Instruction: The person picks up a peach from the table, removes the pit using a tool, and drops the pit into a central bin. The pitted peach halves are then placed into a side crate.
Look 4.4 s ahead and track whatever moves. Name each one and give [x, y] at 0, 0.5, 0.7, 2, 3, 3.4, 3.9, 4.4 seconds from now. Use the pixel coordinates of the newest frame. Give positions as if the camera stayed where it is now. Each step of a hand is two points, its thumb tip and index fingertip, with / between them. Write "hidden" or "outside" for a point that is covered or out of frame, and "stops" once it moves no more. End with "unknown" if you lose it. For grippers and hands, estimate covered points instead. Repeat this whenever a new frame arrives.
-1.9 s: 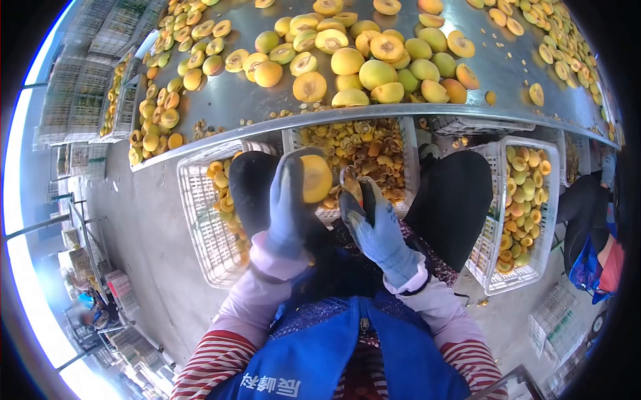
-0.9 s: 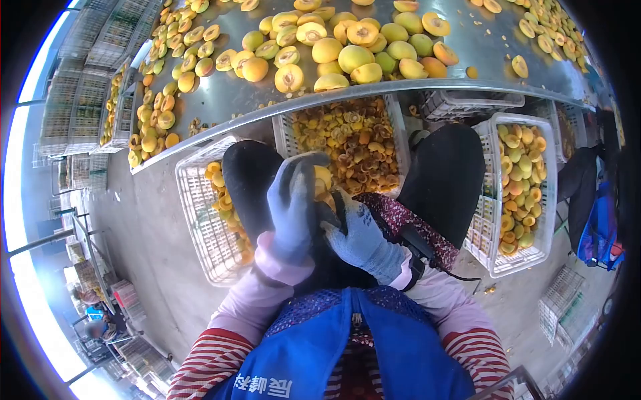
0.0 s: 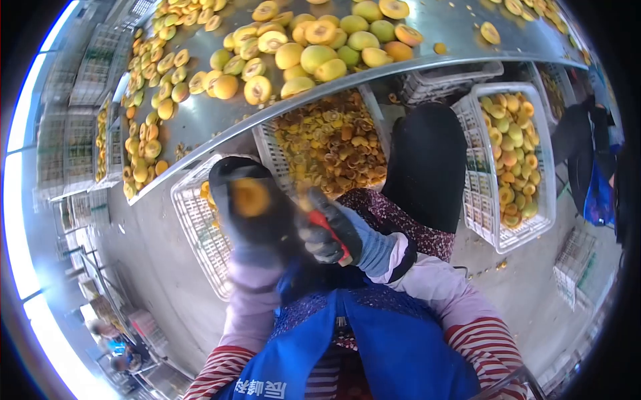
red-handled pitting tool: [322, 222] [314, 196] [327, 173] [318, 223] [296, 195] [290, 170] [299, 167] [306, 188]
yellow peach half: [257, 90] [258, 81] [269, 87] [302, 185] hidden hidden hidden hidden
orange peach half: [225, 86] [225, 86] [225, 86] [225, 86] [226, 85] [252, 137] [282, 157] [283, 171]
left hand: [221, 182]/[233, 170] [266, 94]/[247, 74] [281, 106]/[266, 70] [300, 170]/[315, 164] [231, 89]/[218, 72] [233, 134]/[250, 114] [257, 149]/[272, 133] [268, 164]/[285, 152]
right hand: [320, 189]/[306, 223] [313, 165]/[299, 196] [323, 144]/[313, 157] [317, 194]/[310, 236] [289, 171]/[279, 195] [285, 146]/[274, 164] [286, 178]/[293, 150] [297, 202]/[308, 179]

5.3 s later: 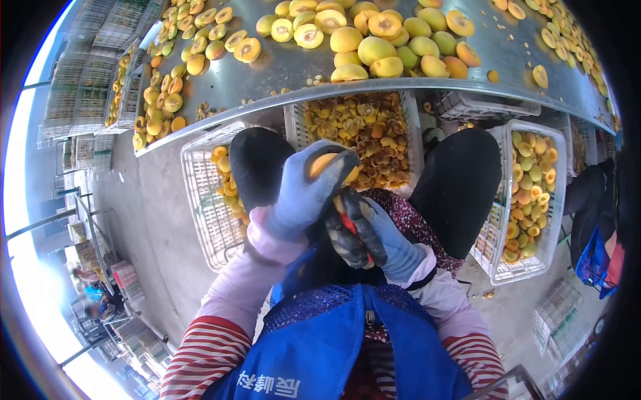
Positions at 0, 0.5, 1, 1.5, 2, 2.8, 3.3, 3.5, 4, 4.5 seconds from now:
red-handled pitting tool: [347, 220] [361, 201] [346, 182] [337, 138] [334, 180] [354, 196] [350, 215] [347, 224] [365, 223] [344, 214]
orange peach half: [332, 168] [290, 160] hidden hidden hidden hidden hidden hidden hidden hidden
yellow peach half: [247, 50] [247, 50] [247, 50] [319, 120] [316, 156] [331, 165] [332, 170] [339, 172] [327, 173] hidden
left hand: [349, 162]/[351, 158] [265, 141]/[289, 143] [240, 57]/[226, 56] [310, 99]/[326, 97] [319, 141]/[329, 137] [352, 165]/[346, 153] [358, 178]/[347, 157] [359, 183]/[358, 161] [312, 149]/[340, 149] [199, 166]/[197, 161]
right hand: [351, 191]/[330, 219] [368, 168]/[346, 188] [352, 152]/[329, 175] [333, 154]/[341, 138] [323, 196]/[335, 175] [338, 216]/[344, 186] [345, 218]/[347, 202] [354, 199]/[334, 225] [373, 186]/[353, 226] [352, 182]/[329, 219]

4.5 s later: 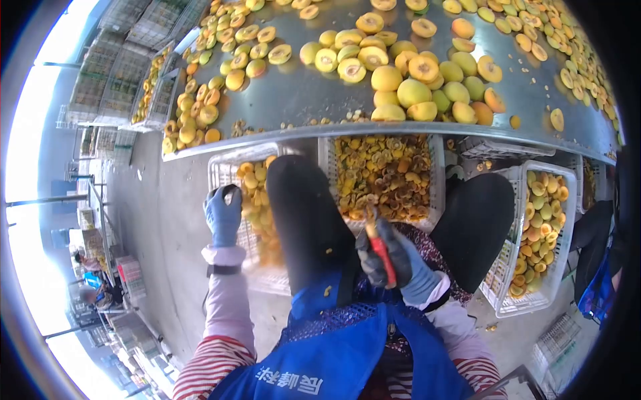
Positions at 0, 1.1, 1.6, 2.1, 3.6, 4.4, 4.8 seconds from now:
red-handled pitting tool: [379, 246] [391, 196] [376, 226] [379, 235] [376, 231] [378, 258] [377, 255]
yellow-green peach half: [327, 60] [367, 188] [371, 209] [364, 210] [369, 212] [367, 217] [369, 229]
left hand: [236, 183]/[234, 178] [359, 171]/[372, 163] [374, 188]/[381, 194] [382, 201]/[378, 203] [366, 208]/[373, 194] [384, 219]/[390, 208] [371, 216]/[387, 217]
right hand: [388, 219]/[364, 249] [377, 199]/[388, 183] [368, 244]/[377, 221] [369, 253]/[379, 219] [365, 246]/[372, 223] [388, 235]/[367, 262] [384, 236]/[366, 262]

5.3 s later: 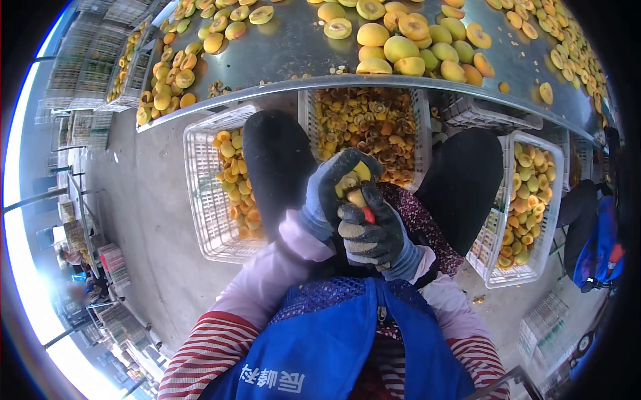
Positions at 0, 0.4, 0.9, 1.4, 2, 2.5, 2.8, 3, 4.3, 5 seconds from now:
red-handled pitting tool: [365, 210] [379, 200] [392, 170] [380, 148] [385, 192] [382, 180] [377, 181] [379, 185] [391, 208] [398, 198]
yellow peach half: [375, 67] [375, 67] [383, 54] [370, 122] [360, 140] [376, 159] [372, 159] [369, 159] [386, 158] [332, 170]
left hand: [339, 152]/[360, 159] [241, 132]/[235, 123] [385, 61]/[377, 44] [361, 100]/[368, 109] [374, 147]/[369, 117] [375, 139]/[380, 128] [378, 148]/[379, 135] [375, 151]/[377, 140] [401, 158]/[405, 147] [322, 145]/[343, 146]
right hand: [371, 188]/[361, 220] [386, 172]/[364, 192] [401, 143]/[376, 162] [383, 157]/[384, 137] [395, 159]/[374, 171] [375, 191]/[391, 179] [365, 203]/[380, 171] [365, 201]/[366, 181] [398, 177]/[376, 208] [401, 175]/[388, 216]

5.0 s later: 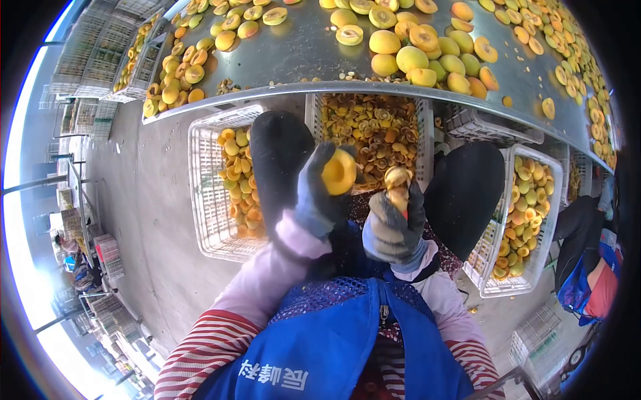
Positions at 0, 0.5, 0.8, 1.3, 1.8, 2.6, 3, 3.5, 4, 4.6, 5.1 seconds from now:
red-handled pitting tool: [401, 202] [410, 182] [484, 75] [449, 22] [422, 50] [419, 138] [417, 134] [423, 124] [416, 127] [447, 125] [412, 150]
yellow peach half: hidden hidden hidden hidden hidden [392, 15] [401, 18] [401, 18] [459, 40] [451, 67] [407, 118]
bunch of peach halves: [423, 48] [423, 48] [423, 48] [403, 56] [375, 59] stops
left hand: [331, 147]/[350, 150] [213, 133]/[200, 129] [324, 17]/[316, 5] outside [354, 30]/[353, 6] [394, 19]/[386, 3] [401, 30]/[387, 4] [419, 29]/[409, 6] [456, 49]/[462, 27] [443, 57]/[445, 47] [406, 106]/[410, 98]
right hand: [404, 181]/[391, 219] [403, 177]/[396, 158] [477, 73]/[483, 68] [439, 23]/[447, 23] [411, 35]/[394, 38] [421, 126]/[412, 118] [421, 113]/[405, 112] [430, 101]/[417, 101] [417, 107]/[406, 102] [457, 121]/[442, 115] [403, 169]/[416, 152]

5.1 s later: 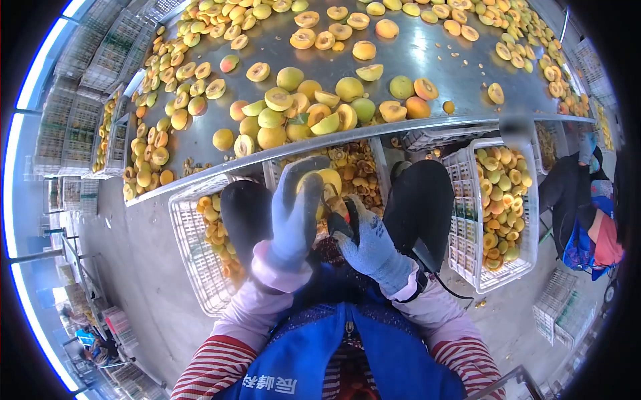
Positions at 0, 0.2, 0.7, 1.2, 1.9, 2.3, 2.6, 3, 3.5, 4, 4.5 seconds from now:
red-handled pitting tool: [339, 208] [339, 222] hidden hidden hidden [292, 232] [322, 245] [326, 252] [327, 268] [348, 251] [328, 248]
yellow peach half: [322, 186] [323, 199] [339, 221] [322, 232] [249, 185] [267, 219] [301, 232] [307, 230] [316, 228] [312, 238] hidden
left hand: [316, 178]/[323, 165] [318, 191]/[325, 177] [336, 214]/[342, 195] [317, 220]/[324, 204] [240, 183]/[253, 174] [267, 211]/[277, 199] [303, 222]/[310, 213] [321, 224]/[319, 210] [329, 227]/[331, 210] [299, 218]/[319, 215] [226, 179]/[212, 173]
right hand: [334, 226]/[343, 208] [330, 241]/[334, 218] [341, 242]/[341, 221] [330, 250]/[340, 223] [271, 211]/[278, 187] [292, 244]/[296, 223] [317, 261]/[323, 233] [326, 262]/[316, 249] [331, 249]/[315, 273] [350, 233]/[337, 265] [331, 223]/[315, 249]

